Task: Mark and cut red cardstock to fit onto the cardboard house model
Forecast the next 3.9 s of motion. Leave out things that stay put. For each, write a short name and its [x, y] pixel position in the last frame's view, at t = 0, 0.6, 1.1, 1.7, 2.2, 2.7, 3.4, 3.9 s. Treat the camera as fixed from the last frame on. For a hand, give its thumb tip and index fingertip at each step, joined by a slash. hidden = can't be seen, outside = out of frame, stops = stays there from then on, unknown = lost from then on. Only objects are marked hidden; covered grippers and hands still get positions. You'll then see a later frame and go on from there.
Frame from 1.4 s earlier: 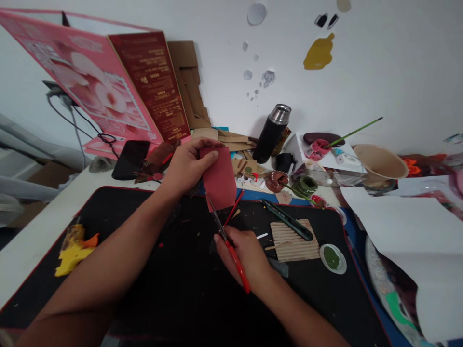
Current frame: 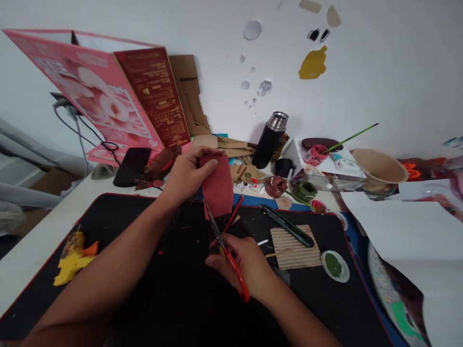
red cardstock piece: [218, 187] [221, 189] [216, 183] [198, 190] [181, 219] [200, 227] [193, 174] [189, 172]
scissors with red and yellow handles: [225, 251] [227, 248] [219, 256] [195, 277] stops
left hand: [216, 161]/[221, 154] [219, 163]/[223, 156] [213, 158]/[216, 150] [200, 161]/[205, 155] [190, 187]/[200, 180] [167, 177]/[175, 168] [170, 182]/[176, 170] [171, 183]/[179, 167]
right hand: [204, 260]/[210, 254] [210, 248]/[217, 257] [207, 255]/[211, 263] [191, 291]/[198, 269] [203, 236]/[204, 231] [206, 209]/[216, 218] [199, 171]/[208, 185] [196, 171]/[202, 183]

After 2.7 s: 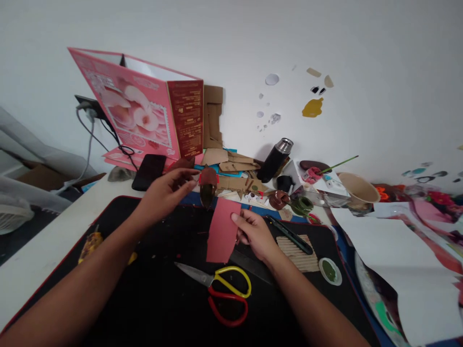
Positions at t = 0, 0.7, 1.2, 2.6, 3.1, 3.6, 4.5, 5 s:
red cardstock piece: [223, 230] [218, 184] [211, 182] [210, 181] [212, 181] [213, 183] [214, 182] [232, 177]
left hand: [200, 185]/[201, 177] [191, 189]/[196, 178] [191, 190]/[198, 176] [201, 199]/[203, 178] stops
right hand: [231, 214]/[234, 224] [225, 182]/[230, 194] [217, 181]/[222, 192] [213, 183]/[222, 195] [214, 185]/[220, 193] [211, 191]/[215, 192] [212, 190]/[218, 194] [225, 183]/[233, 192]

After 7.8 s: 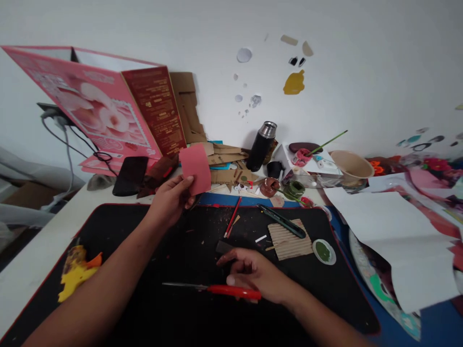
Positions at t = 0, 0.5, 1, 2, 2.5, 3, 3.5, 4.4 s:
red cardstock piece: [195, 170] [216, 165] [230, 163] [213, 150] [211, 154] [221, 159] stops
scissors with red and yellow handles: [210, 288] [248, 218] [246, 203] [244, 202] [242, 206] stops
left hand: [198, 177]/[193, 181] [217, 174]/[211, 179] [232, 170]/[228, 173] [219, 160]/[212, 164] [219, 161]/[212, 163] [228, 169]/[223, 171] stops
right hand: [223, 282]/[218, 267] [268, 224]/[254, 233] [256, 206]/[246, 218] [253, 206]/[229, 203] [234, 209]/[230, 210] [236, 206]/[229, 209] [236, 206]/[230, 209] [237, 205]/[234, 211]

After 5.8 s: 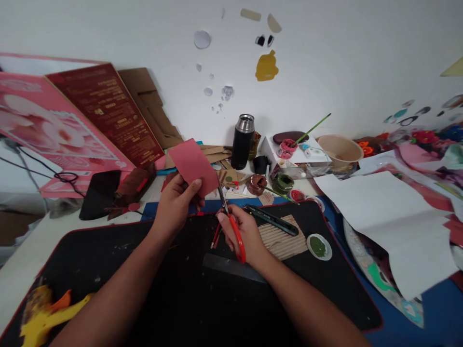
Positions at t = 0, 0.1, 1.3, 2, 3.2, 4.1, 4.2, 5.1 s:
red cardstock piece: [194, 168] [195, 169] [194, 169] [204, 175] [210, 179] [182, 173] [176, 170] [187, 176]
scissors with red and yellow handles: [228, 213] [228, 213] [228, 214] [233, 212] [242, 204] [226, 220] [220, 227] [213, 237]
left hand: [206, 180]/[201, 182] [206, 180]/[201, 181] [206, 181]/[200, 182] [216, 186]/[210, 189] [219, 190]/[214, 191] [175, 168]/[171, 174] [165, 165]/[162, 172] [178, 169]/[174, 173]
right hand: [215, 214]/[217, 219] [215, 214]/[218, 219] [215, 216]/[216, 220] [222, 209]/[229, 224] [233, 201]/[234, 212] [217, 221]/[212, 226] [215, 232]/[206, 231] [201, 248]/[199, 245]

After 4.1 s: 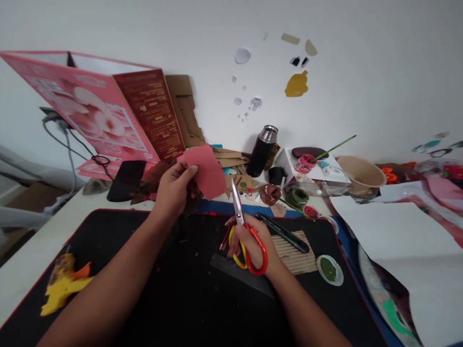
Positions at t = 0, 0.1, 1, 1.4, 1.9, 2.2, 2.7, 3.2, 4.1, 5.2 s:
red cardstock piece: [205, 172] [201, 168] [210, 176] [214, 180] [213, 178] [215, 181] stops
scissors with red and yellow handles: [241, 224] [234, 229] [225, 238] stops
left hand: [201, 166]/[196, 171] [193, 162]/[188, 169] [204, 168]/[198, 171] [212, 172]/[206, 174] [209, 171]/[204, 174] [212, 172]/[206, 175] stops
right hand: [234, 223]/[226, 226] [231, 232]/[219, 230] [213, 246]/[210, 243] [214, 244]/[209, 240] [215, 244]/[210, 241] [215, 244]/[211, 242] [214, 245]/[211, 241] [213, 244]/[210, 241] [214, 241]/[219, 246] [217, 237]/[226, 249]

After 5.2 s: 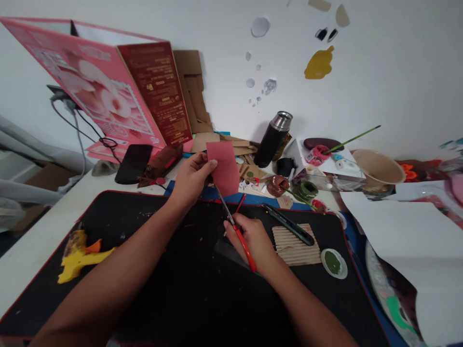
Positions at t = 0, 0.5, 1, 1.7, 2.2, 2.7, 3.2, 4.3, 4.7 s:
right hand: [222, 223]/[231, 236] [218, 228]/[222, 234] [220, 227]/[220, 227] [220, 227]/[219, 225] [217, 229]/[219, 227] [218, 227]/[223, 232] [219, 224]/[227, 234] stops

